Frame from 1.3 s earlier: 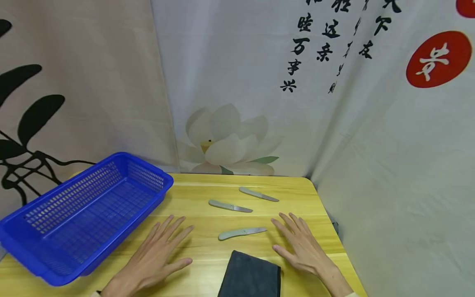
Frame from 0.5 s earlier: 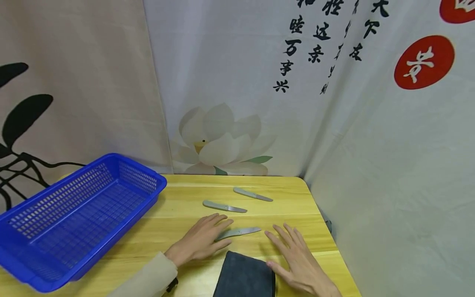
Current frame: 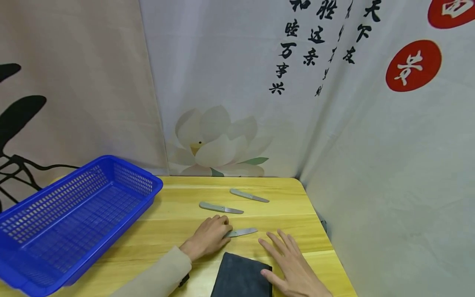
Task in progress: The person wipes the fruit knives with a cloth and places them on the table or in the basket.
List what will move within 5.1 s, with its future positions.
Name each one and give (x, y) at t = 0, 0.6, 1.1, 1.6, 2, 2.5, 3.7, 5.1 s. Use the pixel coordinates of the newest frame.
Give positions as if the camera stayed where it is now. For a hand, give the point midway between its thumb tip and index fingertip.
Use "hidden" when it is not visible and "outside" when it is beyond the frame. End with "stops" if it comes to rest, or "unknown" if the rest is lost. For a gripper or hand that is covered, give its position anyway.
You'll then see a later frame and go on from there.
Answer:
pale green fruit knife: (233, 233) (220, 227) (203, 227) (197, 225) (193, 224) (191, 223) (198, 230) (193, 231)
dark grey cloth: (243, 277) (243, 277) (237, 277) (236, 275) (238, 273) (241, 252) (216, 222) (212, 226)
left hand: (227, 236) (209, 228) (192, 231) (185, 231) (183, 231) (184, 231) (195, 234) (194, 232)
right hand: (255, 252) (239, 267) (227, 282) (225, 280) (228, 276) (235, 254) (212, 225) (208, 228)

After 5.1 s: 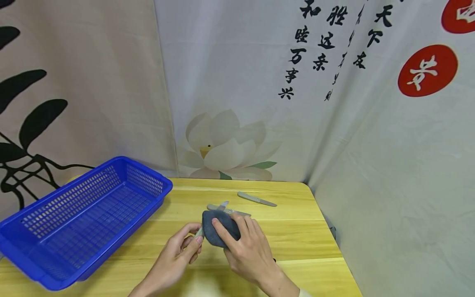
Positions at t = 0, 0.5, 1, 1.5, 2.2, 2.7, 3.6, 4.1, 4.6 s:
pale green fruit knife: (201, 232) (209, 226) (206, 223) (208, 224) (208, 226) (207, 226) (208, 222) (203, 228) (209, 224)
dark grey cloth: (220, 228) (232, 215) (247, 209) (218, 232) (229, 219) (247, 205) (215, 230) (221, 224) (234, 213)
right hand: (216, 229) (228, 217) (242, 212) (215, 234) (223, 221) (242, 208) (212, 233) (216, 226) (230, 214)

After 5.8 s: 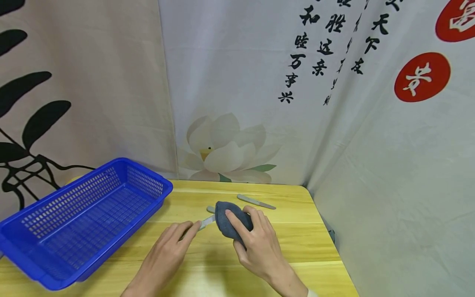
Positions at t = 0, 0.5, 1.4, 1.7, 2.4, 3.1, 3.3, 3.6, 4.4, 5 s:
dark grey cloth: (232, 219) (218, 229) (246, 211) (242, 214) (219, 228) (239, 215) (247, 208) (228, 220) (227, 223) (251, 209)
right hand: (227, 224) (214, 232) (241, 215) (237, 217) (215, 230) (235, 215) (241, 211) (224, 221) (222, 223) (245, 212)

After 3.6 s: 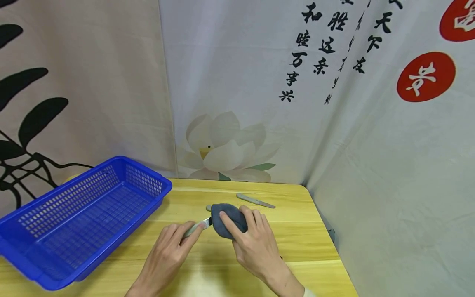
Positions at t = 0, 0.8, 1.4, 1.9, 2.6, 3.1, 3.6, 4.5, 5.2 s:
dark grey cloth: (228, 220) (226, 223) (251, 209) (222, 227) (224, 224) (239, 217) (238, 218) (223, 228) (242, 217)
right hand: (224, 221) (222, 223) (245, 212) (218, 229) (220, 226) (234, 219) (233, 220) (220, 230) (237, 220)

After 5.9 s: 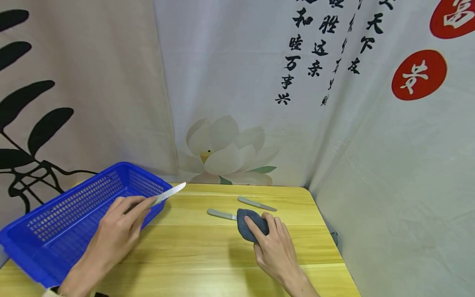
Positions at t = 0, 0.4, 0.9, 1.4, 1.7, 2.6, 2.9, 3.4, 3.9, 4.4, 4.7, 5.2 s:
pale green fruit knife: (160, 198) (122, 187) (102, 191) (103, 217) stops
pale green fruit knife: (228, 216) (228, 216) (228, 216) (228, 216) (228, 216) (228, 216) (228, 216) (231, 218) (226, 221) (218, 220) (215, 222) (215, 226)
dark grey cloth: (252, 224) (257, 225) (261, 227) (262, 227) (265, 228) (289, 240) (289, 241) (289, 243) (288, 243) (280, 237) (267, 231) (237, 231)
left hand: (149, 203) (112, 193) (93, 196) (100, 190) (118, 190) (218, 211) (225, 212) (225, 219) (218, 220) (212, 222) (209, 226) (210, 231)
right hand: (247, 228) (253, 229) (257, 231) (257, 231) (260, 231) (282, 242) (282, 244) (281, 246) (281, 246) (273, 241) (262, 234) (233, 233)

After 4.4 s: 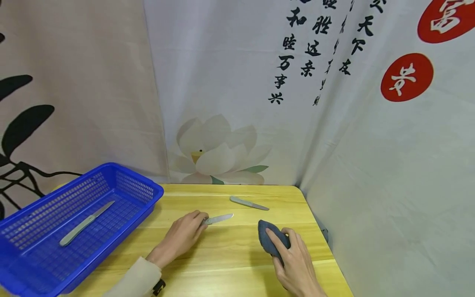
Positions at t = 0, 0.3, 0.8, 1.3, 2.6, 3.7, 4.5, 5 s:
pale green fruit knife: (210, 221) (207, 223) (207, 227) (204, 230) (205, 230) (206, 234) (204, 231) (202, 234)
dark grey cloth: (272, 237) (259, 231) (230, 231) (217, 237) (220, 237) (236, 217) (213, 241) (224, 228)
left hand: (203, 222) (201, 227) (202, 232) (200, 234) stops
right hand: (265, 240) (255, 234) (225, 234) (213, 238) (216, 237) (233, 219) (209, 241) (217, 230)

